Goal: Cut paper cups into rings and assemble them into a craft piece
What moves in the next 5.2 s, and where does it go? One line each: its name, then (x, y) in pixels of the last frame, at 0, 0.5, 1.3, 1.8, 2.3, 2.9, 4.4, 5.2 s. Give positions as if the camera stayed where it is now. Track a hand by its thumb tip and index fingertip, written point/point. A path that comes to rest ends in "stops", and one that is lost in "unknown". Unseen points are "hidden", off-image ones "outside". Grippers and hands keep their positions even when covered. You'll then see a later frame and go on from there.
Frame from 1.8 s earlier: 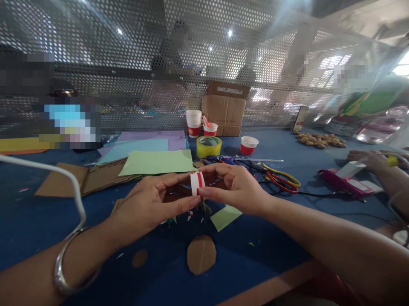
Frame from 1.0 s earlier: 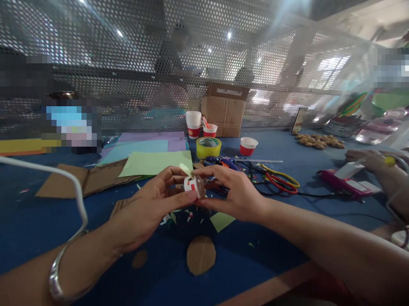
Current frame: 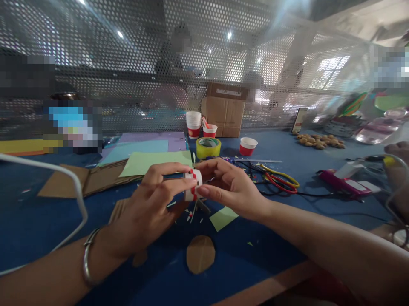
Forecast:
left hand: (185, 196)/(194, 182) (196, 187)/(195, 176) (200, 192)/(192, 176) (200, 199)/(199, 182) (189, 188)/(189, 170) (186, 188)/(187, 175) (196, 181)/(192, 185) (197, 188)/(195, 169)
right hand: (197, 193)/(195, 172) (197, 199)/(197, 174) (196, 200)/(195, 174) (196, 196)/(196, 175) (193, 193)/(197, 183) (194, 196)/(198, 194) (198, 176)/(194, 186) (191, 188)/(199, 188)

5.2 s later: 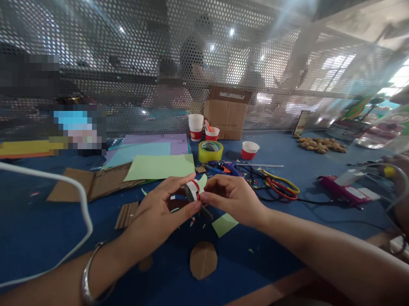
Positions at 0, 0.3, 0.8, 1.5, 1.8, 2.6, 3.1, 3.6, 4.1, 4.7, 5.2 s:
left hand: (202, 198)/(199, 177) (201, 198)/(200, 175) (201, 201)/(199, 174) (205, 201)/(195, 183) (205, 202)/(196, 185) (207, 205)/(195, 185) (202, 202)/(197, 189) (202, 199)/(198, 186) (203, 193)/(201, 185) (190, 185)/(198, 188) (194, 183)/(201, 197)
right hand: (197, 199)/(203, 197) (196, 200)/(203, 199) (199, 197)/(204, 200) (198, 194)/(200, 186) (199, 195)/(197, 185) (198, 202)/(198, 184) (197, 203)/(198, 187) (197, 206)/(197, 185) (196, 203)/(196, 183) (206, 179)/(204, 169) (206, 178)/(210, 184)

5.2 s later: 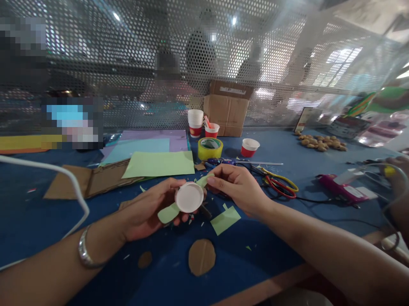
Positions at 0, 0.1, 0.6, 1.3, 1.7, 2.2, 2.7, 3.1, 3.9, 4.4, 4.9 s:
paper cup turtle craft with green paper tabs: (190, 197) (190, 196) (191, 190) (191, 187) (192, 185) (190, 183) (199, 179) (231, 142) (231, 150) (231, 154) (231, 154)
left hand: (192, 182)/(199, 197) (193, 181)/(199, 192) (190, 200)/(195, 168) (194, 192)/(182, 167) (198, 195)/(186, 179) (196, 192)/(178, 181) (197, 190)/(178, 170) (182, 176)/(173, 165) (180, 177)/(175, 167) (175, 176)/(176, 171) (170, 174)/(173, 172)
right hand: (204, 178)/(209, 183) (206, 176)/(208, 182) (196, 197)/(199, 189) (196, 194)/(198, 187) (197, 191)/(197, 187) (196, 190)/(196, 177) (200, 192)/(199, 172) (226, 148)/(233, 142) (211, 151)/(207, 148) (198, 131)/(199, 126) (190, 118)/(192, 112)

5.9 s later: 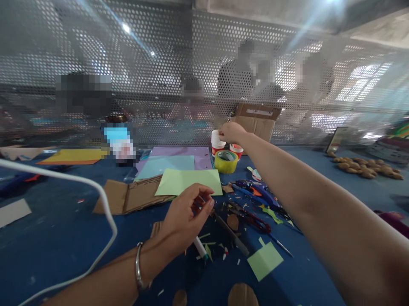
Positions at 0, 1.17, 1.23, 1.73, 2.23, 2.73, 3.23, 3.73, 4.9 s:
red and white paper cup: hidden (214, 192) (217, 196) (218, 197) (199, 180) (203, 187) (206, 189) (207, 203) (180, 185)
red and white paper cup: hidden (229, 179) (233, 184) (245, 190) (225, 190) (221, 199) stops
red and yellow handled scissors: (355, 245) (355, 245) (355, 245) (355, 245) (355, 245) (355, 245) (341, 236) outside (302, 231)
left hand: (212, 200)/(213, 196) (219, 202)/(206, 177) (221, 205)/(209, 179) (225, 206)/(209, 185) (203, 183)/(187, 177) (211, 192)/(197, 178) (219, 197)/(204, 182) (217, 216)/(199, 187) (189, 193)/(171, 178)

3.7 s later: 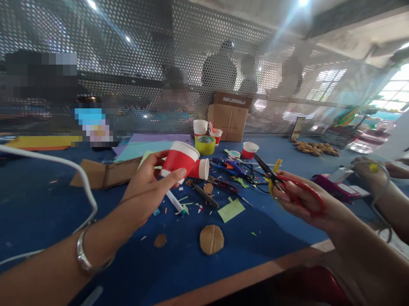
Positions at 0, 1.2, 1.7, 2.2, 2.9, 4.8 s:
red and white paper cup: (180, 162) (156, 150) (153, 150) (156, 153) (168, 156) hidden
red and yellow handled scissors: (283, 183) (245, 169) (228, 137) (220, 140) (189, 152) (214, 173)
left hand: (186, 167)/(173, 153) (164, 154)/(148, 146) (158, 153)/(146, 148) (161, 154)/(150, 150) (171, 160)/(165, 154) unknown
right hand: (282, 181)/(276, 185) (246, 176)/(242, 166) (230, 142)/(231, 137) unknown

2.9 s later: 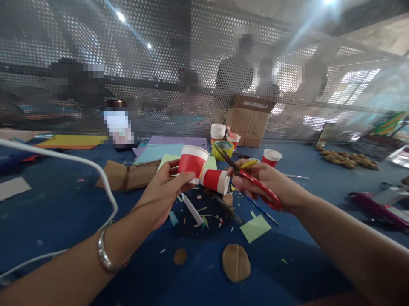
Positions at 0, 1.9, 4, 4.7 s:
red and white paper cup: (192, 164) hidden (218, 171) hidden
red and yellow handled scissors: (243, 174) (251, 198) (245, 199) (239, 203)
right hand: (227, 183)/(229, 178) (233, 214)/(242, 215) (222, 212)/(244, 218) (216, 210)/(247, 223)

